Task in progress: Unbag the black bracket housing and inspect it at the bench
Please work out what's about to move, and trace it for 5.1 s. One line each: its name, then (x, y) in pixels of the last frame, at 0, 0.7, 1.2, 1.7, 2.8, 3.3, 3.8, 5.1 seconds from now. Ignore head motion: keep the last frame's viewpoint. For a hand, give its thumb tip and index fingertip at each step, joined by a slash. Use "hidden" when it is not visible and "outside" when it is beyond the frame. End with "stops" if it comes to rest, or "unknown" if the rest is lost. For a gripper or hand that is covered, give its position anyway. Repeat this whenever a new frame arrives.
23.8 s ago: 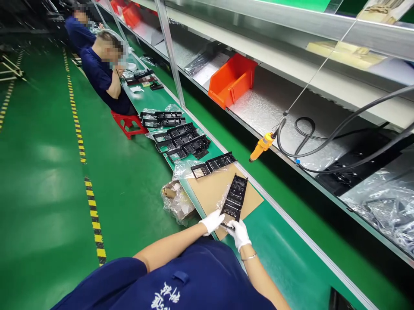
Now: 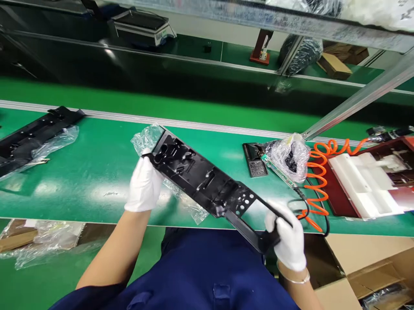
black bracket housing: (210, 188) (197, 191) (191, 180) (193, 180) (199, 189) (193, 190) (186, 191) (191, 191)
small black insert: hidden hidden hidden hidden hidden (213, 128) (174, 140) (168, 145)
left hand: (144, 156)/(155, 145) (153, 148)/(191, 138) (154, 146)/(190, 138) (158, 147)/(192, 138) (157, 149)/(193, 141) (153, 151)/(192, 143) (150, 151)/(183, 143) (167, 156)/(188, 153)
right hand: (274, 215)/(266, 203) (287, 165)/(284, 162) unknown

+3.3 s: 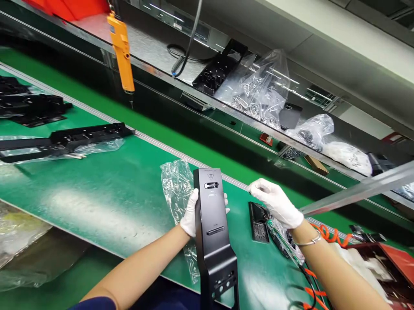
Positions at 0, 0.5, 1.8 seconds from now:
small black insert: (250, 190) (210, 185) (208, 188)
left hand: (199, 190)/(222, 192) (195, 189)/(217, 190) (199, 195)/(214, 198)
right hand: (248, 190)/(250, 194) (214, 184)/(216, 189) (208, 184)/(210, 176)

